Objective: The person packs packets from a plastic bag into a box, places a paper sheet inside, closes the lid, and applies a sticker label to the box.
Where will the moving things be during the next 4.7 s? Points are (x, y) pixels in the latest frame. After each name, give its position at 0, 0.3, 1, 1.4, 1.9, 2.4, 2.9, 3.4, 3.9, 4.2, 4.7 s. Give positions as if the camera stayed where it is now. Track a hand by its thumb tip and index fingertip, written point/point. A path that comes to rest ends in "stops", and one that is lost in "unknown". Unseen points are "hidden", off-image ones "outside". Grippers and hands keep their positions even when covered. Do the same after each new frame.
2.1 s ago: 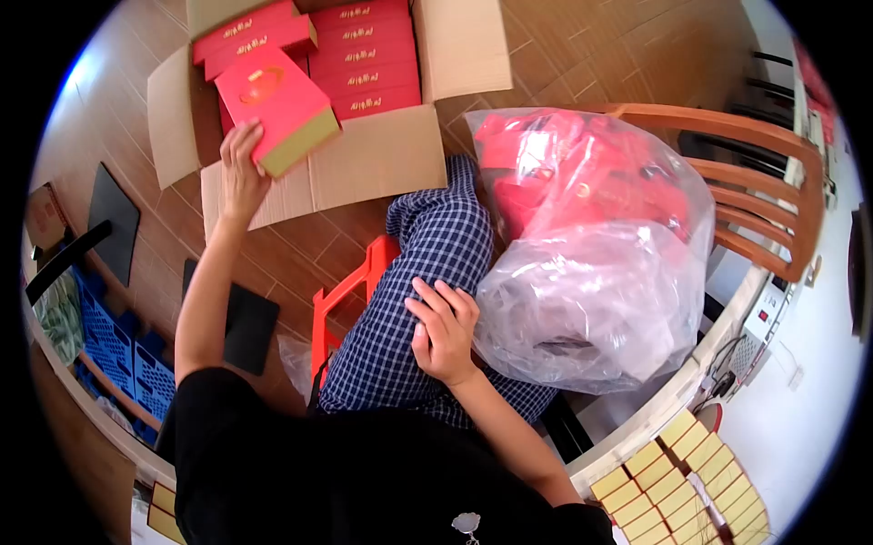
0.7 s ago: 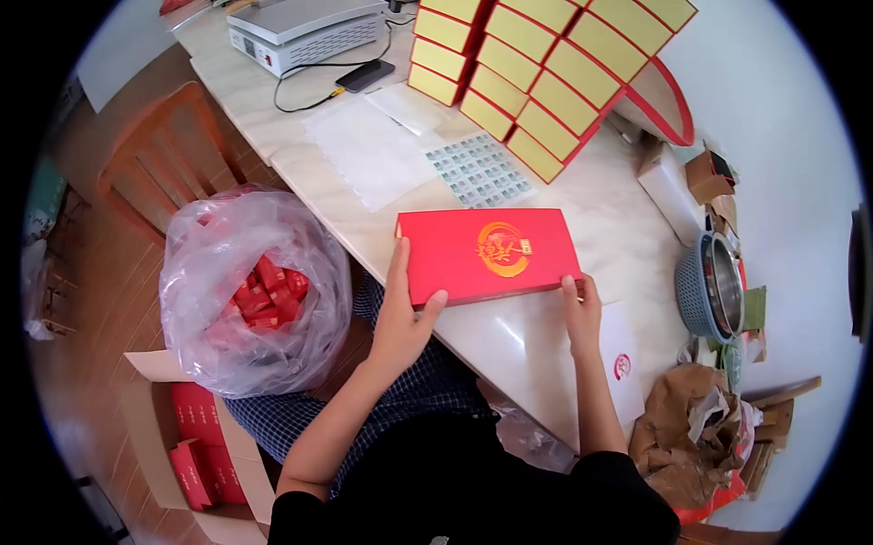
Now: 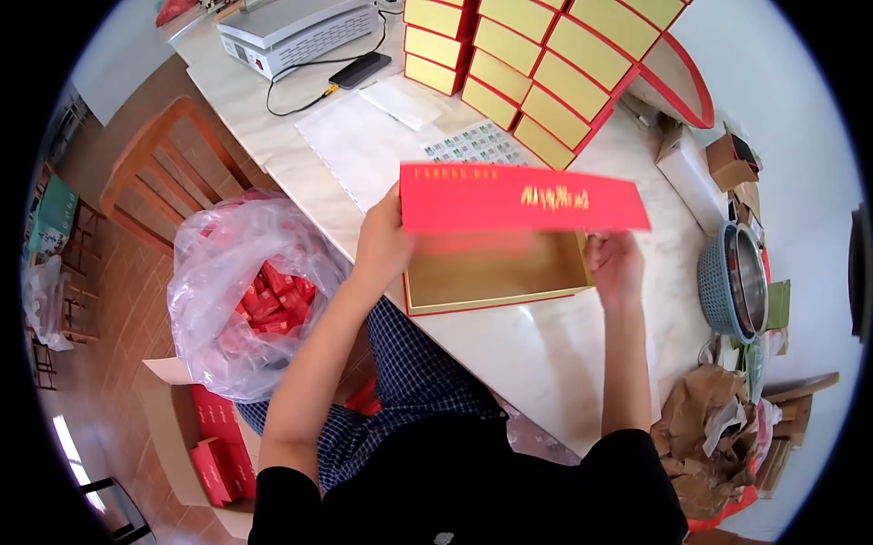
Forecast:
red and gold gift box: (507, 243) (488, 217) (441, 227) (441, 227) (441, 227) (454, 212) (480, 213) (452, 222) stops
bunch of red foil packets: hidden hidden hidden hidden hidden hidden hidden hidden hidden (275, 328) (272, 369)
left hand: (432, 205)/(424, 184) (420, 160)/(424, 177) (284, 347)/(289, 339) (261, 381)/(256, 372) (276, 365)/(265, 363) (283, 367)/(266, 350) (285, 368)/(272, 352) (288, 367)/(274, 350) (303, 379)/(295, 373) (280, 362)/(266, 353) (251, 367)/(271, 352)
right hand: (613, 229)/(601, 203) (558, 248)/(546, 228) (368, 340)/(346, 335) (259, 317)/(247, 317) (271, 283)/(271, 274) (437, 213)/(442, 175) (459, 217)/(478, 175) (283, 336)/(269, 330) (289, 338)/(285, 306) (280, 341)/(281, 314) (277, 386)/(271, 346)

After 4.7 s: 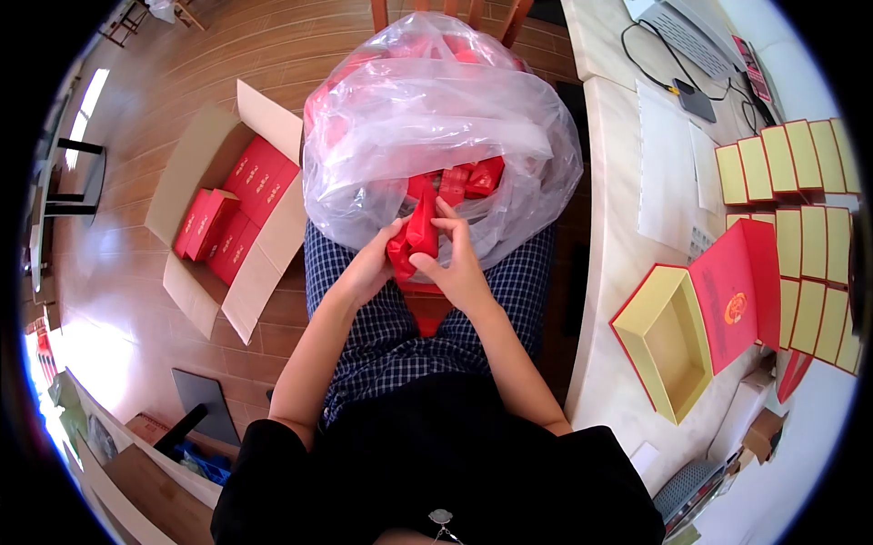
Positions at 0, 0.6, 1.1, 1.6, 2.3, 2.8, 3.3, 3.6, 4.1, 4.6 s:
bunch of red foil packets: (413, 237) (437, 262) (402, 232) (394, 231) (403, 255) (381, 250) (399, 239) (388, 249) (385, 236) (547, 266)
left hand: (394, 215)/(420, 216) (449, 317)/(447, 235) (368, 234)/(385, 226) (385, 222)/(399, 201) (427, 278)/(404, 228) (394, 243)/(379, 228) (408, 228)/(396, 214) (401, 241)/(388, 225) (402, 228)/(379, 207) (568, 272)/(547, 176)
right hand: (406, 260)/(436, 218) (448, 236)/(448, 213) (480, 230)/(435, 209) (429, 236)/(411, 245) (406, 236)/(414, 229) (437, 187)/(444, 188) (428, 253)/(432, 250) (427, 168)/(441, 159) (440, 198)/(454, 208) (583, 243)/(591, 197)

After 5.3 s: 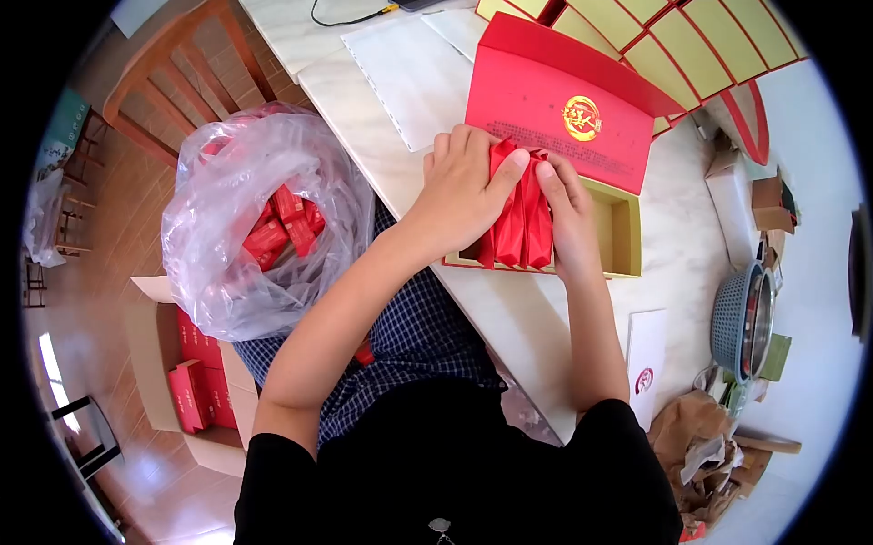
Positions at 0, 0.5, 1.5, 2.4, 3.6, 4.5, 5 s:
bunch of red foil packets: (516, 207) (506, 214) (490, 217) (497, 223) stops
bunch of red foil packets: hidden hidden hidden (309, 221) (262, 311) (283, 298) (253, 310)
left hand: (519, 159)/(492, 143) (506, 159)/(496, 146) (498, 228)/(456, 172) (283, 331)/(286, 322) (275, 312)/(261, 293) (258, 289)/(279, 277) (228, 296)/(254, 281)
right hand: (546, 161)/(532, 150) (526, 170)/(523, 173) (494, 188)/(504, 182) (299, 206)/(303, 183) (255, 312)/(251, 293) (280, 274)/(280, 267) (258, 350)/(241, 307)

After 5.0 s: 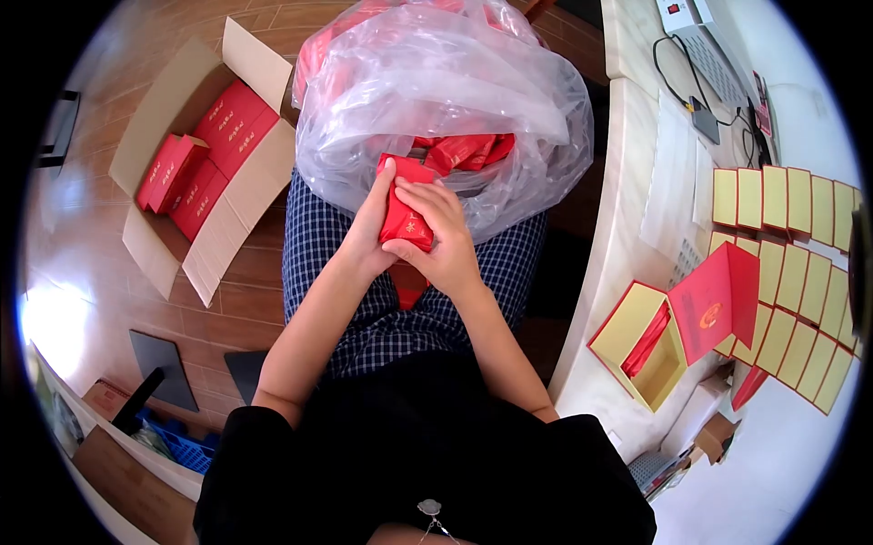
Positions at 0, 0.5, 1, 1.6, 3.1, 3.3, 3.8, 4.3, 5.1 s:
bunch of red foil packets: (408, 204) (395, 186) (396, 194) (421, 194) (453, 214) (526, 253) (691, 363) (672, 375) (663, 371)
left hand: (389, 160)/(424, 173) (390, 153)/(396, 164) (411, 180)/(389, 165) (424, 185)/(409, 177) (462, 224)/(409, 149) (535, 263)/(511, 170) (685, 374)/(713, 293) (689, 361)/(688, 332) (685, 347)/(687, 335)
right hand: (382, 250)/(402, 191) (405, 237)/(429, 226) (465, 142)/(482, 144) (446, 209)/(457, 201) (525, 216)/(526, 205) (574, 198)/(561, 175) (707, 360)/(719, 325) (695, 363)/(691, 340) (678, 352)/(682, 339)

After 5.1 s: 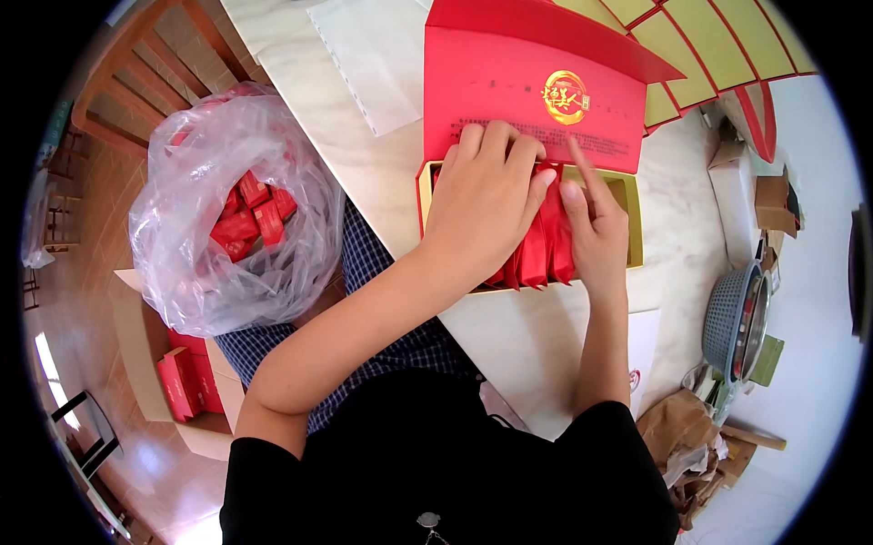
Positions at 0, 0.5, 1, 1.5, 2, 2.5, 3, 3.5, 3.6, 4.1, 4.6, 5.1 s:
clear plastic bag of red packets: (237, 211) (237, 211) (237, 211) (223, 218) (263, 191) (228, 218) (269, 200) (274, 191) (282, 191) (274, 207) (245, 217) (245, 217)
bunch of red foil packets: (543, 232) (526, 232) (502, 231) stops
bunch of red foil packets: hidden hidden hidden hidden hidden hidden hidden hidden hidden hidden (248, 247) (197, 297)
left hand: (543, 175)/(532, 157) (520, 186)/(522, 149) (367, 256)/(354, 202) (139, 246)/(160, 218) (148, 234)/(133, 215) (149, 270)/(133, 251) (179, 273)/(144, 304) (174, 222)/(178, 203) (175, 217)/(190, 201) (185, 253)/(171, 256) (244, 296)/(209, 279) (224, 300)/(212, 276)
right hand: (555, 185)/(561, 161) (563, 178)/(558, 187) (563, 177)/(568, 167) (241, 250)/(240, 237) (303, 172)/(332, 154) (209, 207)/(240, 207) (334, 161)/(345, 175) (333, 178)/(339, 187) (331, 181)/(345, 184) (233, 213)/(233, 192) (255, 256)/(248, 229) (197, 300)/(192, 286)

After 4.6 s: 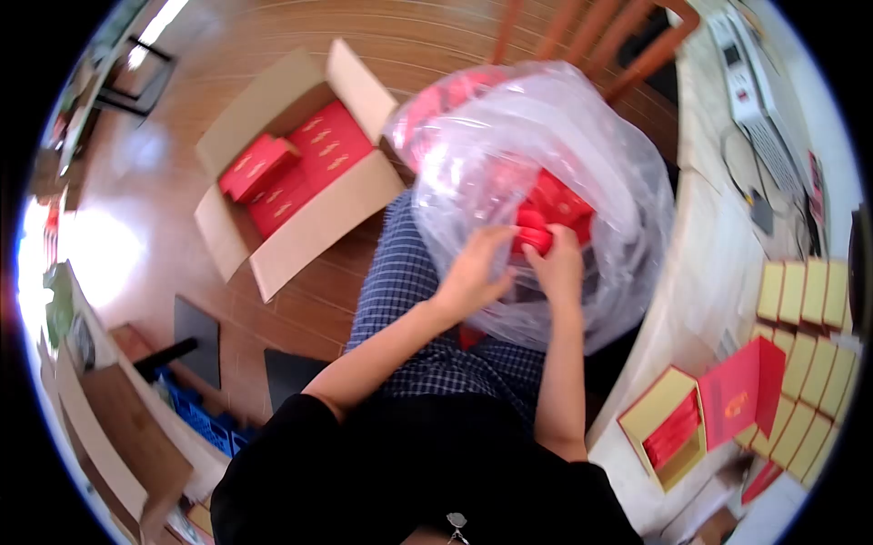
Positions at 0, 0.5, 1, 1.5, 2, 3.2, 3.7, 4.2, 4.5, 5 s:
bunch of red foil packets: (532, 234) (511, 242) (484, 252) (475, 244) (470, 254) (459, 253) (534, 269) (548, 299) (547, 345) (610, 372)
left hand: (510, 272)/(513, 230) (527, 277)/(517, 232) (484, 245)/(491, 244) (488, 230)/(470, 214) (487, 247)/(470, 226) (470, 249)/(454, 222) (548, 267)/(517, 218) (574, 316)/(538, 244) (567, 353)/(527, 270) (622, 404)/(617, 306)
right hand: (528, 246)/(549, 227) (542, 269)/(539, 246) (489, 302)/(502, 257) (523, 258)/(514, 241) (537, 222)/(547, 215) (552, 216)/(586, 197) (587, 285)/(573, 290) (588, 381)/(598, 372) (565, 413)/(577, 416) (632, 459)/(651, 442)

